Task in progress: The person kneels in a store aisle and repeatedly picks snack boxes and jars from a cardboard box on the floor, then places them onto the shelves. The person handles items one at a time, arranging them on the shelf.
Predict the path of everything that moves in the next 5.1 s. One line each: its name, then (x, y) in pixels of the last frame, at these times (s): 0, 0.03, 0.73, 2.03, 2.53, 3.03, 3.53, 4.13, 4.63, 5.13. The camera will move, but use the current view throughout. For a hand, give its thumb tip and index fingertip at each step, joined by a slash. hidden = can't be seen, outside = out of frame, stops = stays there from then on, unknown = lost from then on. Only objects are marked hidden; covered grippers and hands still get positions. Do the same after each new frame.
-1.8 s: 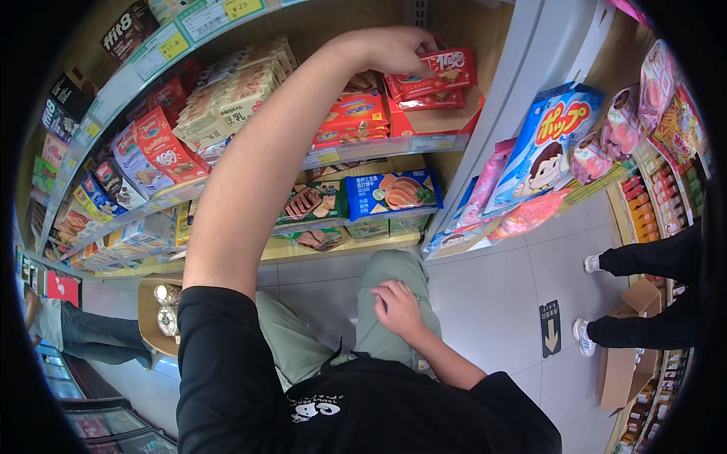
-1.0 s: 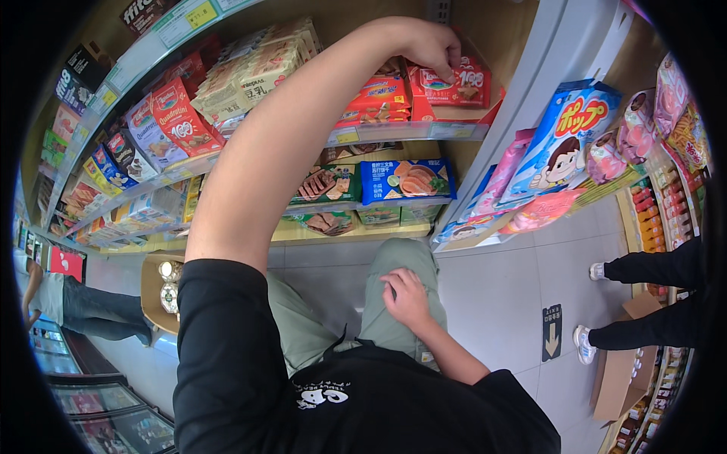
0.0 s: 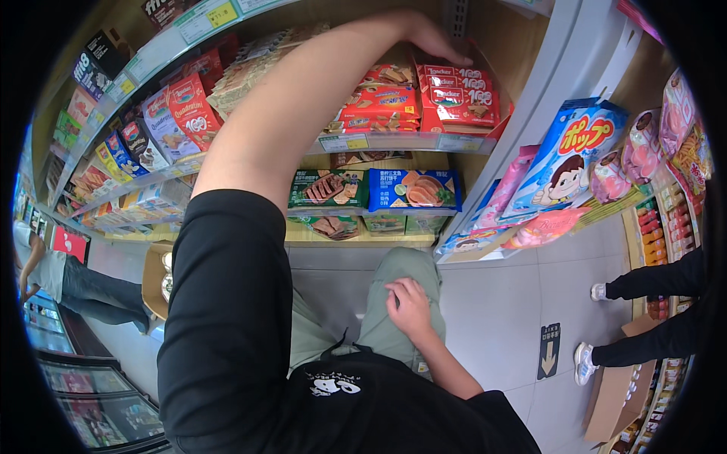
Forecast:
red Loacker wafer pack: (460, 106) (460, 105) (462, 107) (473, 120) stops
left hand: (470, 70)/(458, 54) (471, 74)/(460, 58) (480, 83)/(467, 77) (452, 137)/(485, 86) (447, 134)/(478, 84) (461, 130)/(474, 80) (491, 115)/(475, 77) (493, 74)/(478, 79) (313, 262)/(328, 229) (201, 302)/(200, 303)

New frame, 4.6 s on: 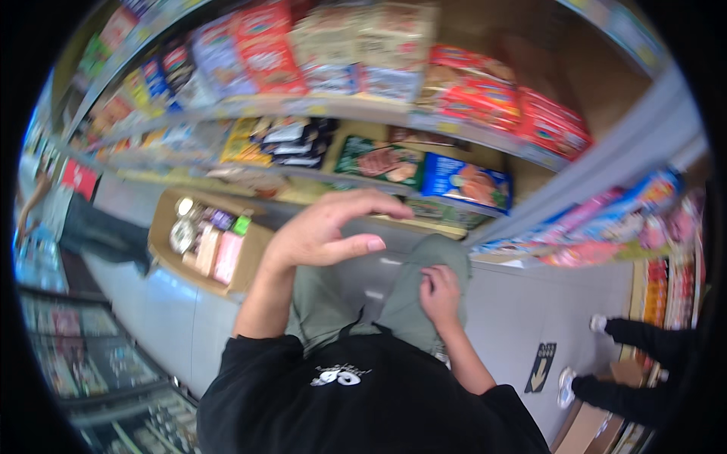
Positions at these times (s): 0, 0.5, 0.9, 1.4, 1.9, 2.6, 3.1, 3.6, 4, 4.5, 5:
open cardboard box of snacks: (208, 242) (208, 242) (154, 248) (171, 246) (199, 239) stops
left hand: (386, 241)/(403, 208) (214, 256)/(212, 257) (234, 273)/(236, 279) (239, 275)/(239, 280) (217, 240)/(208, 235) (217, 241)/(208, 226) (232, 245)/(215, 227) (232, 245)/(214, 225) (228, 240)/(212, 228) (198, 233)/(178, 240) (188, 230)/(187, 234)
right hand: (428, 279)/(426, 273) (436, 278)/(433, 269) (432, 280)/(431, 271) (428, 289)/(429, 280) (436, 315)/(438, 306) (437, 321)/(437, 314) (425, 313)/(426, 307) (419, 304)/(420, 296) (424, 301)/(426, 288) (440, 315)/(443, 304) (454, 328)/(455, 316)

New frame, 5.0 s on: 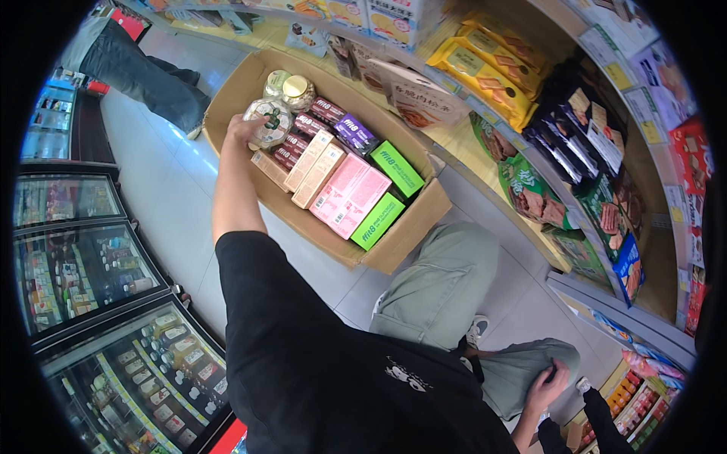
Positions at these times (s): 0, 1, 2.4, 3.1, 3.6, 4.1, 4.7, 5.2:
clear octagonal tub of white candies: (268, 123) (665, 357) hidden hidden hidden hidden hidden hidden
left hand: (268, 117)/(262, 120) (639, 333)/(652, 235) unknown
right hand: (551, 371)/(556, 362) (625, 369)/(669, 299) unknown

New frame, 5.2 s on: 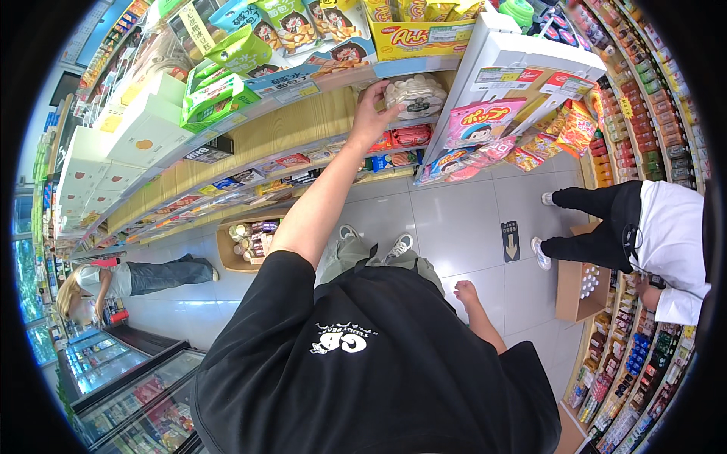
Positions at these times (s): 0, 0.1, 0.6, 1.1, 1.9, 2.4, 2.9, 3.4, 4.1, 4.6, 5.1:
clear candy jar with gold lid: (242, 229) (242, 229) (242, 229) (242, 229) (242, 229) (247, 229) (237, 243) (245, 255) (261, 256) (311, 184) (321, 105)
left hand: (406, 106)/(386, 83) (405, 107)/(386, 82) (344, 187)/(340, 180) (295, 313)/(297, 314) (253, 245)/(242, 241) (253, 232)/(244, 225) (244, 248)/(233, 247) (245, 255)/(247, 248) (256, 268)/(261, 229) (297, 188)/(298, 145) (328, 108)/(301, 76)
right hand: (456, 284)/(455, 284) (456, 283)/(455, 283) (453, 283)/(452, 283) (435, 269)/(436, 267) (343, 290)/(352, 286) (337, 301)/(343, 297) (328, 296)/(333, 293) (278, 277)/(285, 250) (276, 281)/(294, 247) (353, 185)/(320, 175) (316, 154)/(334, 126)

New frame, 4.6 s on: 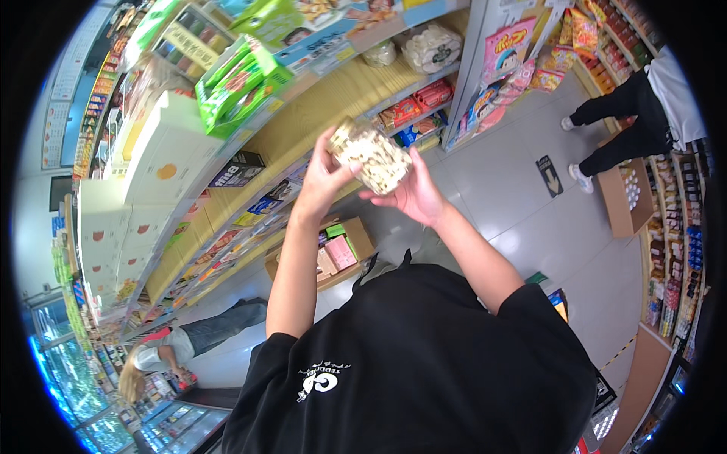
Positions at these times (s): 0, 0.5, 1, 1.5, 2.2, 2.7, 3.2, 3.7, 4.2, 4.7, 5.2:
clear candy jar with gold lid: (370, 157) (346, 83) (345, 82) (350, 83) (348, 79) (347, 75) (340, 68) (339, 62) (337, 59) hidden hidden
left hand: (360, 162)/(339, 125) (353, 84)/(311, 65) (350, 88)/(312, 65) (349, 87)/(325, 63) (350, 78)/(328, 53) (346, 69)/(319, 49) (356, 75)/(334, 62) (354, 63)/(338, 51) (355, 60)/(335, 46) (350, 195)/(347, 191) (362, 318)/(366, 316)
right hand: (413, 145)/(372, 149) (358, 132)/(366, 99) (348, 129)/(353, 103) (358, 131)/(361, 105) (361, 132)/(361, 107) (352, 120)/(353, 93) (348, 114)/(356, 83) (341, 105)/(352, 72) (341, 103)/(351, 70) (390, 168)/(386, 161) (497, 212)/(499, 218)

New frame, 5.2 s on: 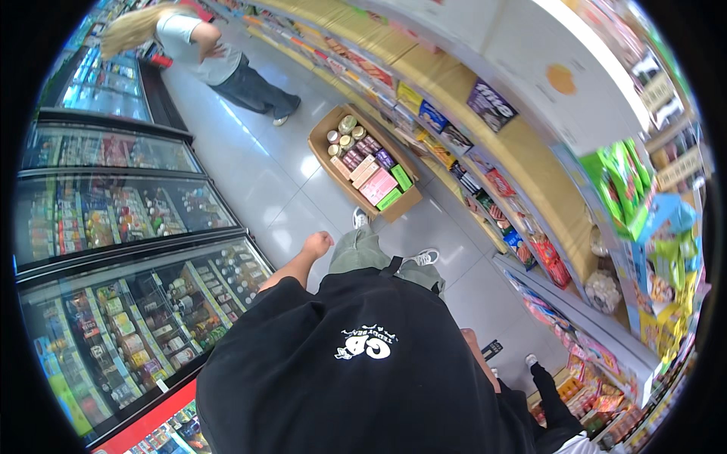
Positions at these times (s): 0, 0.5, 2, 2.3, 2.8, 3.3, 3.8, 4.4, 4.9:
clear candy jar with green lid: (348, 124) (348, 124) (354, 162) (386, 178) (436, 222) (514, 268) (541, 286) (541, 279) (529, 240)
left hand: (327, 240)/(329, 242) (340, 192)/(339, 187) (356, 166)/(349, 160) (377, 184)/(393, 167) (413, 230)/(468, 204) (502, 280)/(542, 228) (544, 284)/(570, 239) (546, 254)/(557, 239) (523, 236)/(534, 200)
right hand: (458, 330)/(454, 333) (427, 300)/(427, 301) (407, 309)/(415, 309) (419, 261)/(420, 263) (472, 257)/(442, 225) (479, 273)/(531, 277) (523, 308)/(552, 279) (518, 291)/(550, 286) (507, 248)/(532, 250)

